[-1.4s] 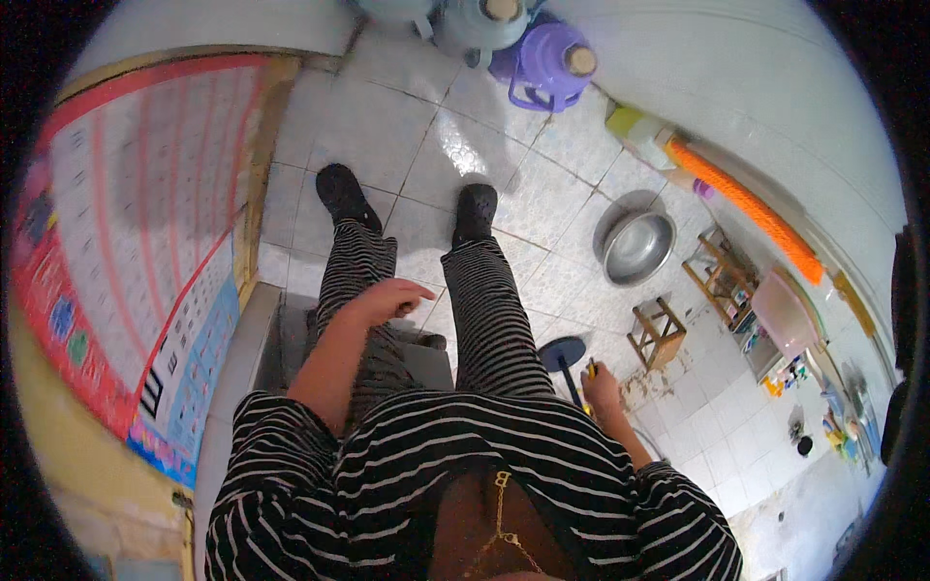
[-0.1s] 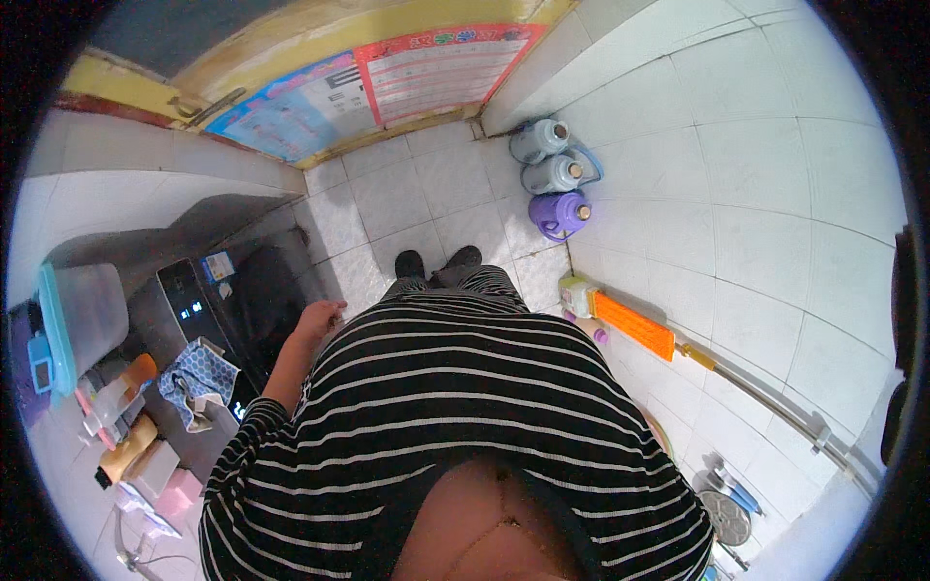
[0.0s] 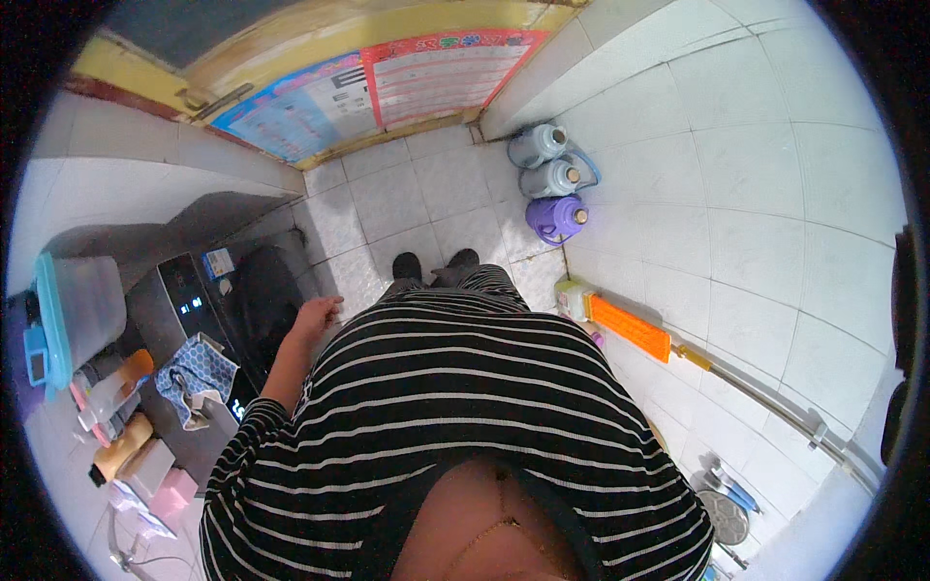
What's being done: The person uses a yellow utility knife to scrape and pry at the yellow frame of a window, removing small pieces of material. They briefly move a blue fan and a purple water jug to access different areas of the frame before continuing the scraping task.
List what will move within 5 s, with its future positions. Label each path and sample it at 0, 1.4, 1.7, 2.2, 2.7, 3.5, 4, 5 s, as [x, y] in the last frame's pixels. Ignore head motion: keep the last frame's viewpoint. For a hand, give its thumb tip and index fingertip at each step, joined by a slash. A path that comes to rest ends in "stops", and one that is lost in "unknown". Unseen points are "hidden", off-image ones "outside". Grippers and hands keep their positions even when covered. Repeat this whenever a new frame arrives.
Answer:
yellow and black utility knife: hidden hidden hidden hidden hidden [569, 167] [521, 123] [508, 99]
left hand: [335, 304]/[341, 302] [451, 386]/[450, 377] [456, 401]/[455, 393] [444, 390]/[442, 383] [422, 377]/[424, 368] [373, 328]/[374, 316] [277, 269]/[287, 266] [408, 324]/[409, 312]
right hand: [564, 346]/[571, 349] [630, 260]/[638, 256] [613, 231]/[622, 224] [598, 219]/[605, 211] [592, 209]/[598, 200] [563, 176]/[568, 167] [512, 133]/[518, 108] [510, 110]/[499, 94]

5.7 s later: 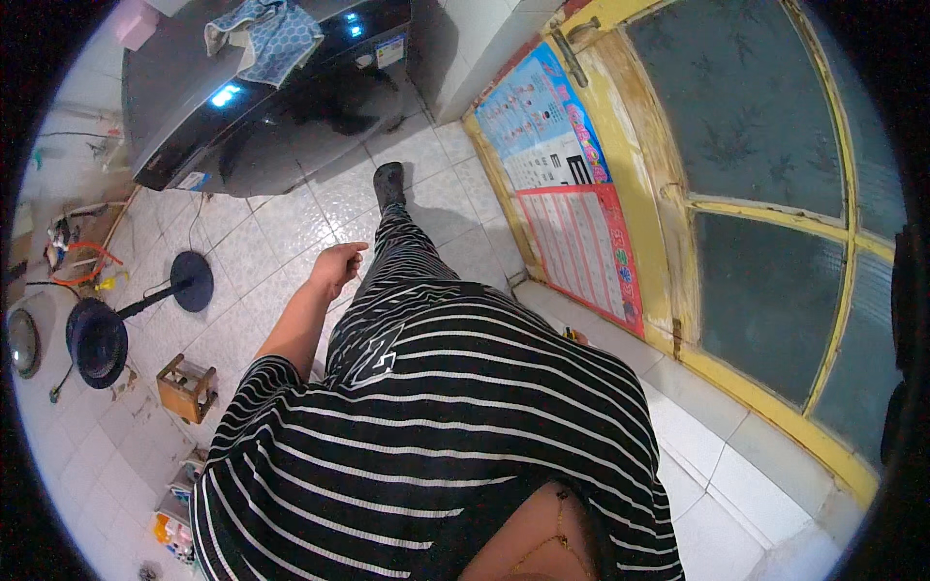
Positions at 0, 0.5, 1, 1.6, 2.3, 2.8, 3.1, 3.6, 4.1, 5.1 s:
yellow and black utility knife: [573, 336] [568, 323] [807, 303] [882, 293] [884, 295] [885, 297] [882, 286] [883, 281] [879, 293] [883, 278]
left hand: [355, 248]/[367, 246] [349, 231]/[345, 244] [428, 106]/[435, 117] [601, 73]/[598, 88] [618, 117]/[614, 131] [616, 110]/[611, 123] [650, 108]/[644, 124] [666, 139]/[661, 153] [694, 142]/[686, 156] [661, 109]/[657, 123]
right hand: [559, 344]/[569, 331] [554, 331]/[566, 317] [802, 290]/[827, 293] [883, 282]/[883, 292] [886, 282]/[888, 294] [886, 284]/[889, 296] [879, 278]/[885, 290] stops

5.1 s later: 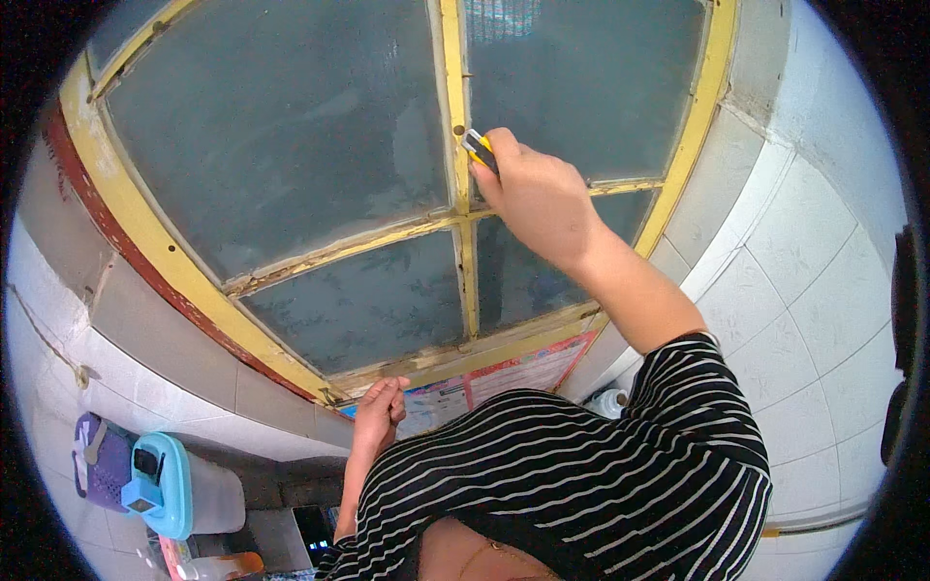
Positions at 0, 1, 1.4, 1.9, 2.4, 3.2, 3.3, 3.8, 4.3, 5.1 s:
yellow and black utility knife: [487, 155] [489, 166] [507, 168] [495, 157] [497, 164] [502, 185] [502, 183] [494, 161] [495, 162] [495, 154]
left hand: [392, 381]/[405, 384] [419, 368]/[432, 373] [395, 232]/[399, 227] [449, 163]/[430, 132] [450, 165]/[434, 127] [451, 166]/[440, 129] stops
right hand: [480, 168]/[499, 152] [473, 172]/[492, 165] [487, 173]/[505, 178] [484, 171]/[514, 164] [479, 167]/[499, 189] [476, 164]/[491, 200] [475, 167]/[493, 197] [475, 168]/[500, 175] [473, 172]/[496, 186] [482, 166]/[513, 163]

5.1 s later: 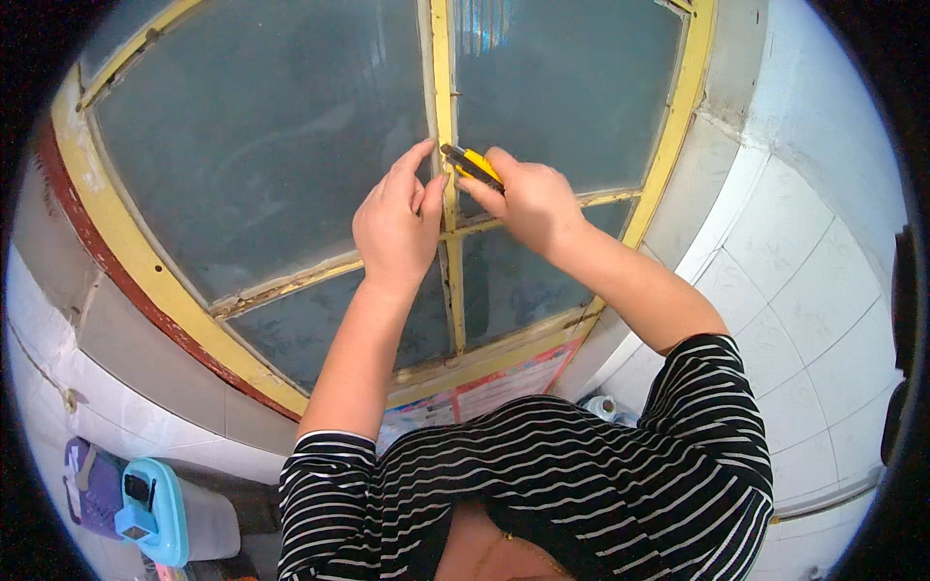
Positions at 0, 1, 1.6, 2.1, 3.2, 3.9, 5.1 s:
yellow and black utility knife: [480, 171] [471, 184] [468, 189] [464, 180] [495, 209] [500, 217] [527, 273]
left hand: [439, 180]/[428, 143] [434, 186]/[424, 150] [428, 186]/[418, 150] [432, 176]/[418, 150] [430, 157]/[411, 152] [432, 155]/[415, 157] [448, 145]/[419, 154]
right hand: [467, 183]/[497, 180] [456, 193]/[481, 195] [448, 196]/[471, 201] [449, 191]/[477, 189] [482, 221]/[496, 222] [486, 223]/[497, 223] [514, 280]/[523, 283]

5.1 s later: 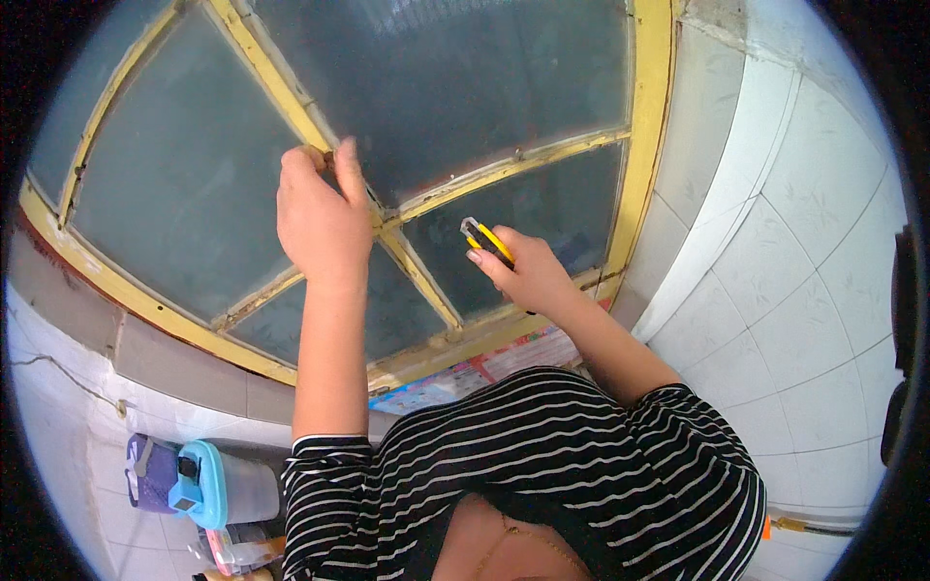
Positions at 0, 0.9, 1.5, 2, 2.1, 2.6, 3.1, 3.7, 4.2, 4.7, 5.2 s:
yellow and black utility knife: [493, 247] [498, 262] [397, 164] [388, 154] [385, 154] [382, 154] [378, 152] [378, 153] [351, 142] [452, 200] [486, 223]
left hand: [340, 144]/[318, 161] [332, 147]/[316, 167] [355, 167]/[313, 160] [332, 160]/[314, 158] [330, 160]/[315, 158] [329, 159]/[319, 157] [326, 158]/[319, 156] [329, 163]/[318, 155] [320, 169]/[316, 157] [416, 293]/[441, 304] [400, 317]/[425, 328]
right hand: [473, 259]/[493, 257] [479, 273]/[499, 270] [393, 179]/[411, 166] [377, 168]/[397, 153] [376, 167]/[396, 152] [373, 162]/[394, 147] [369, 164]/[393, 150] [367, 166]/[393, 154] [339, 156]/[358, 152] [435, 169]/[444, 189] [472, 190]/[473, 204]

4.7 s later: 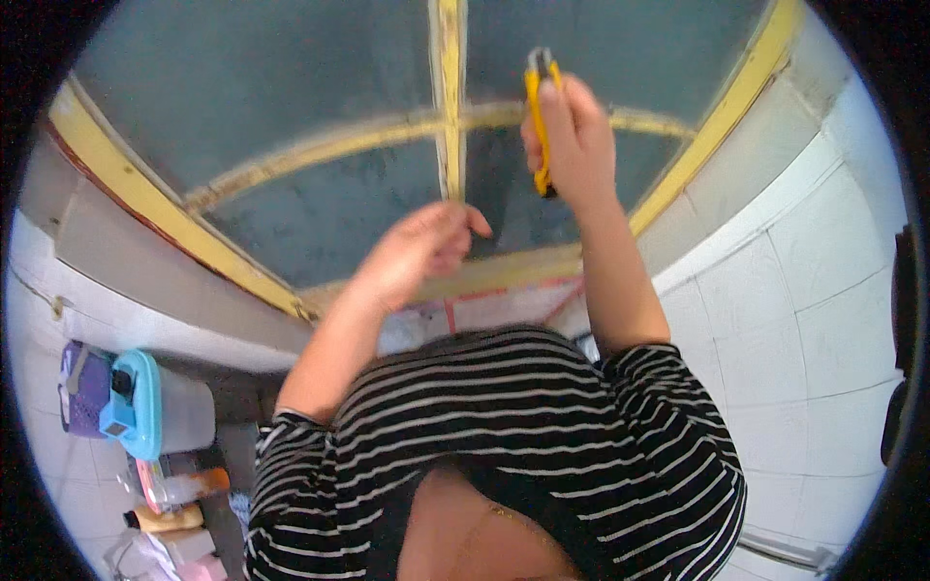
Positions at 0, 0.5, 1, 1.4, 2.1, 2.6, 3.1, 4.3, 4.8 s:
yellow and black utility knife: [542, 122] [560, 159] [534, 203] [507, 293] [511, 358] [506, 379] [488, 436] [480, 453] [451, 479]
left hand: [460, 207]/[480, 227] [430, 231]/[449, 251] [306, 258]/[326, 261] [312, 369]/[326, 372] [406, 480]/[416, 480] [438, 504]/[447, 503] [488, 517]/[488, 525] [484, 519]/[484, 527] [446, 470]/[457, 464]
right hand: [542, 84]/[533, 108] [564, 120]/[549, 135] [531, 171]/[525, 187] [497, 274]/[500, 283] [505, 373]/[510, 353] [502, 390]/[509, 379] [487, 440]/[488, 433] [470, 458]/[474, 457] [456, 485]/[445, 477]

